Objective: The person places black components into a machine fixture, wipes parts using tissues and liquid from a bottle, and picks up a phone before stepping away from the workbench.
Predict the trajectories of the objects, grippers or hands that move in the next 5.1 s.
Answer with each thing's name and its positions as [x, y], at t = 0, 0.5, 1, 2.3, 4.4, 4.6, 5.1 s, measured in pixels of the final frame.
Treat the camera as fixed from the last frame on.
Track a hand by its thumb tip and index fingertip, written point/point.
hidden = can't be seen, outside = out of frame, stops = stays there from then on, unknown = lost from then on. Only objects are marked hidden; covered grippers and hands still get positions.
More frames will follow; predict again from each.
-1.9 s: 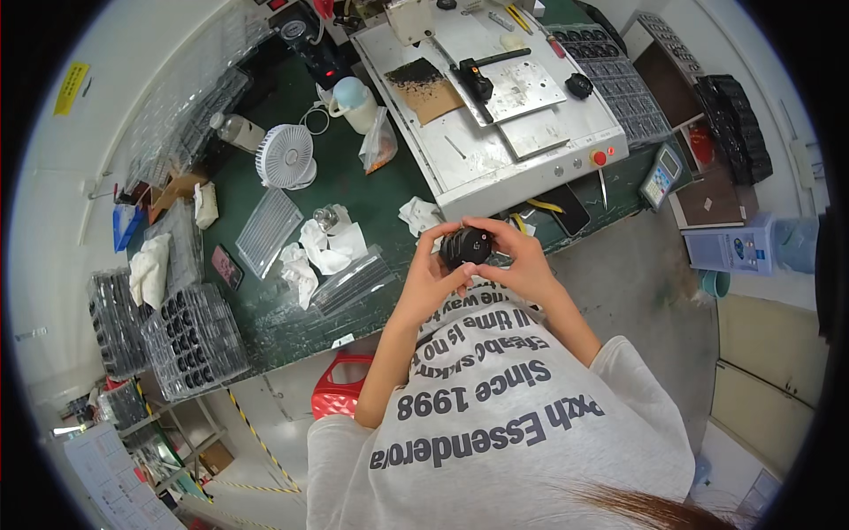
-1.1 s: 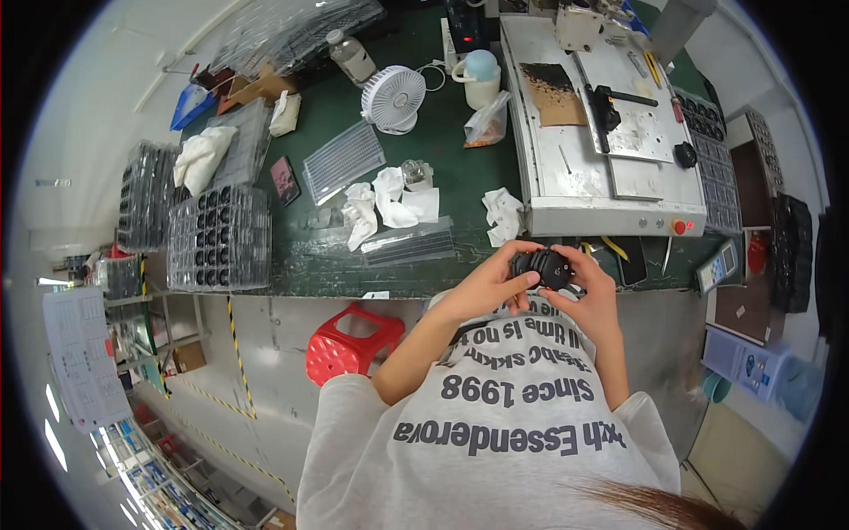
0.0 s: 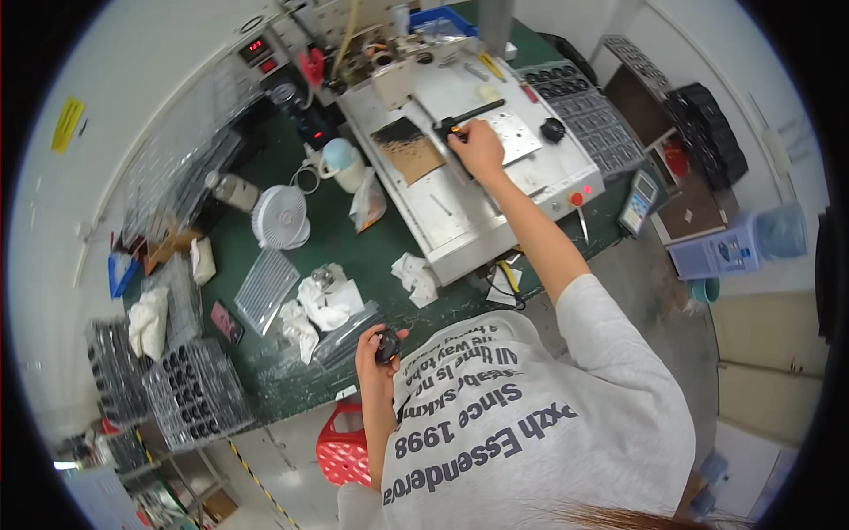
round black watch case: [454, 135] [453, 96] [543, 135] hidden hidden hidden hidden
crumpled white tissue: [316, 313] [316, 313] [316, 313] [316, 313] [310, 324] [304, 319] [247, 291]
small glass pump bottle: [326, 278] [326, 278] [326, 278] [326, 278] [325, 267] [331, 242] [336, 237]
stack of clear gridded sheets: [267, 291] [267, 291] [267, 291] [267, 291] [266, 289] [261, 276] [239, 257]
left hand: [377, 337]/[384, 326] [375, 327]/[382, 318] [379, 325]/[389, 318] [413, 329]/[399, 317] [307, 329]/[297, 304] [297, 317]/[286, 290] [255, 300]/[240, 282]
right hand: [450, 137]/[465, 135] [457, 99]/[470, 99] [548, 132]/[550, 129] [421, 346]/[406, 331] [341, 279]/[341, 254] [341, 255]/[351, 229] [355, 251]/[369, 227]

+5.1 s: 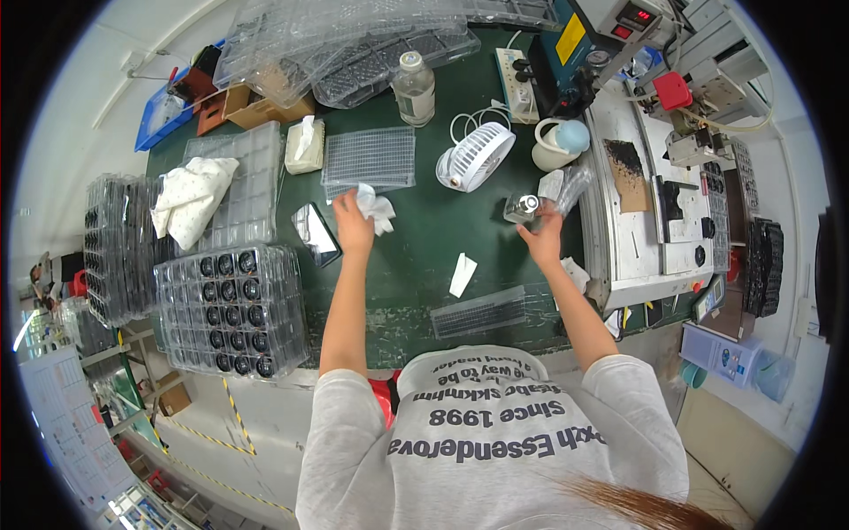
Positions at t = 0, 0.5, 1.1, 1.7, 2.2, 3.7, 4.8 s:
crumpled white tissue: [373, 209] [389, 257] [382, 219] [497, 292] [495, 233] [530, 283] [518, 266]
small folded white wipe: [462, 274] [467, 274] [483, 308] [501, 396] [494, 423] [470, 438] [476, 437]
left hand: [368, 220]/[360, 193] [398, 277]/[398, 254] [388, 233]/[386, 212] [477, 298]/[496, 296] [477, 240]/[489, 229] [498, 274]/[515, 275] [500, 247]/[517, 242]
right hand: [521, 225]/[543, 210] [473, 275]/[477, 270] [492, 301]/[491, 297] [506, 399]/[508, 394] [501, 430]/[505, 422] [480, 445]/[484, 438] [484, 444]/[489, 438]

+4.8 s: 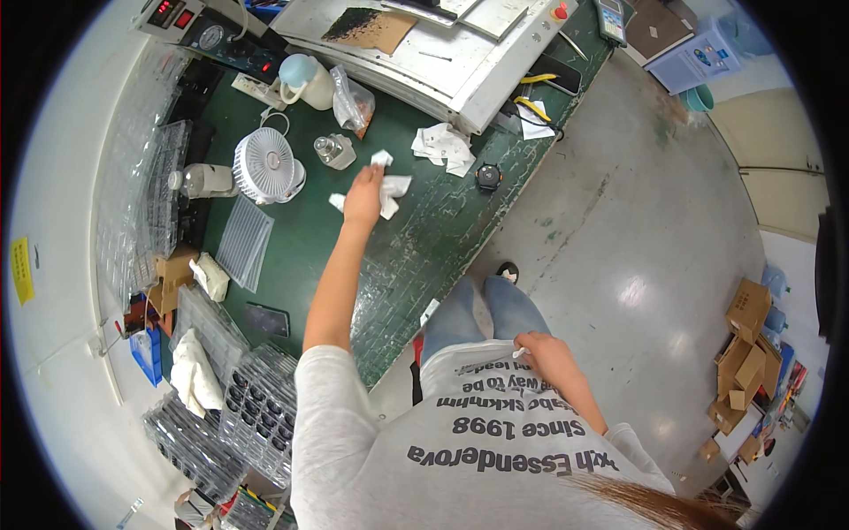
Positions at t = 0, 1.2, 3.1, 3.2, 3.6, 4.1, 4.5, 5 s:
crumpled white tissue: [378, 189] [324, 214] stops
left hand: [374, 188]/[381, 169] [391, 165]/[386, 162] [380, 159]/[380, 156] [384, 162]/[384, 158] [388, 176]/[388, 172] [388, 180]/[385, 175] [393, 202]/[395, 196] [394, 204]/[394, 198]

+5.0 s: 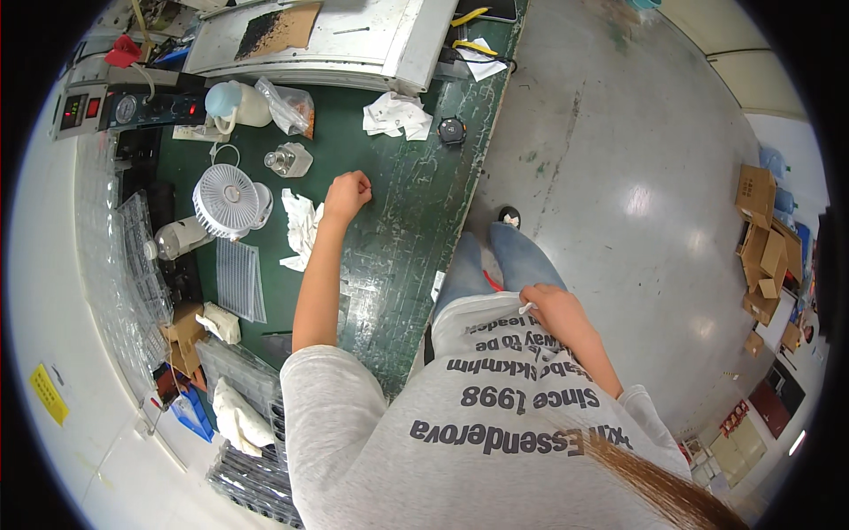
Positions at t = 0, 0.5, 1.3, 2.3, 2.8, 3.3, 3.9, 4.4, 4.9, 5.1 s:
narrow clear plastic strip: hidden hidden [648, 96] outside hidden hidden hidden outside [641, 98] [611, 146]
small folded white wipe: [527, 307] [531, 304] [674, 113] outside hidden hidden hidden outside [588, 9] [552, 34]
left hand: [366, 192]/[364, 187] [355, 195]/[354, 193] [566, 75]/[563, 74] outside outside unknown
right hand: [533, 311]/[530, 301] [538, 306]/[538, 296] [675, 114]/[676, 110] outside unknown

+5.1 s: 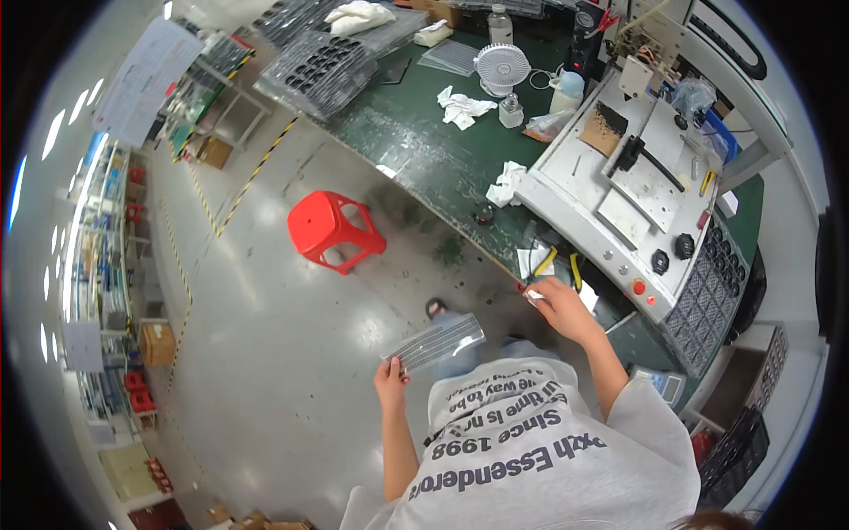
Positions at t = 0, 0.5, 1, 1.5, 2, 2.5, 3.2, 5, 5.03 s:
crumpled white tissue: [463, 107] [463, 107] [463, 107] [463, 107] [466, 110] [403, 135] [382, 172] [464, 151] [459, 156]
small glass pump bottle: [511, 113] [511, 113] [511, 113] [511, 113] [511, 113] [511, 113] [511, 113] [386, 110] [385, 108]
narrow clear plastic strip: [435, 343] [408, 195] [329, 165] [310, 175] [299, 191] [302, 171] [325, 155] [427, 104] [427, 104]
small folded white wipe: [533, 294] [481, 237] hidden hidden hidden hidden hidden hidden hidden
left hand: [394, 356]/[401, 357] [373, 191]/[380, 197] [308, 190]/[313, 189] [290, 201]/[296, 201] [282, 215]/[288, 215] [279, 193]/[285, 195] [295, 171]/[302, 174] [384, 122]/[391, 103] [386, 121]/[393, 101]
right hand: [538, 302]/[532, 293] [474, 234]/[471, 232] [411, 153]/[407, 136] [406, 151]/[403, 140] [460, 113]/[469, 106] [411, 133]/[413, 128] [386, 178]/[386, 173] [465, 164]/[465, 155] [459, 171]/[459, 162]

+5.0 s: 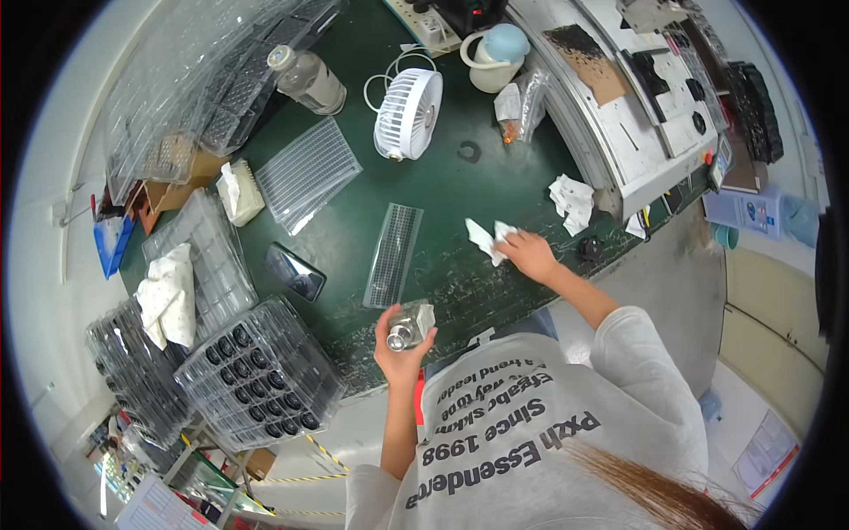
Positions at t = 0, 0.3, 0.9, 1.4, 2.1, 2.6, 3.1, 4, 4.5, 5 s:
crumpled white tissue: [491, 240] [543, 290] [517, 244] [451, 170] [397, 100] [469, 132] [381, 119] [444, 133] [426, 90] [449, 106]
small glass pump bottle: [409, 326] [425, 289] [450, 271] stops
white desk fan: [409, 114] [409, 114] [409, 114] [355, 145] [266, 266] [290, 275] [270, 303] [321, 308] [325, 331] [271, 337]
left hand: [434, 331]/[394, 309] [446, 299]/[415, 271] [427, 187]/[372, 158] [354, 163]/[295, 154] [244, 306]/[211, 292] [268, 321]/[231, 293] [289, 325]/[256, 294] [285, 356]/[261, 308] [284, 384]/[258, 344] [251, 395]/[228, 361]
right hand: [511, 249]/[498, 243] [554, 306]/[548, 297] [522, 258]/[519, 247] [452, 188]/[446, 176] [396, 103]/[392, 84] [476, 135]/[481, 113] [380, 125]/[374, 109] [461, 134]/[452, 115] [438, 82]/[440, 76] [454, 96]/[450, 85]

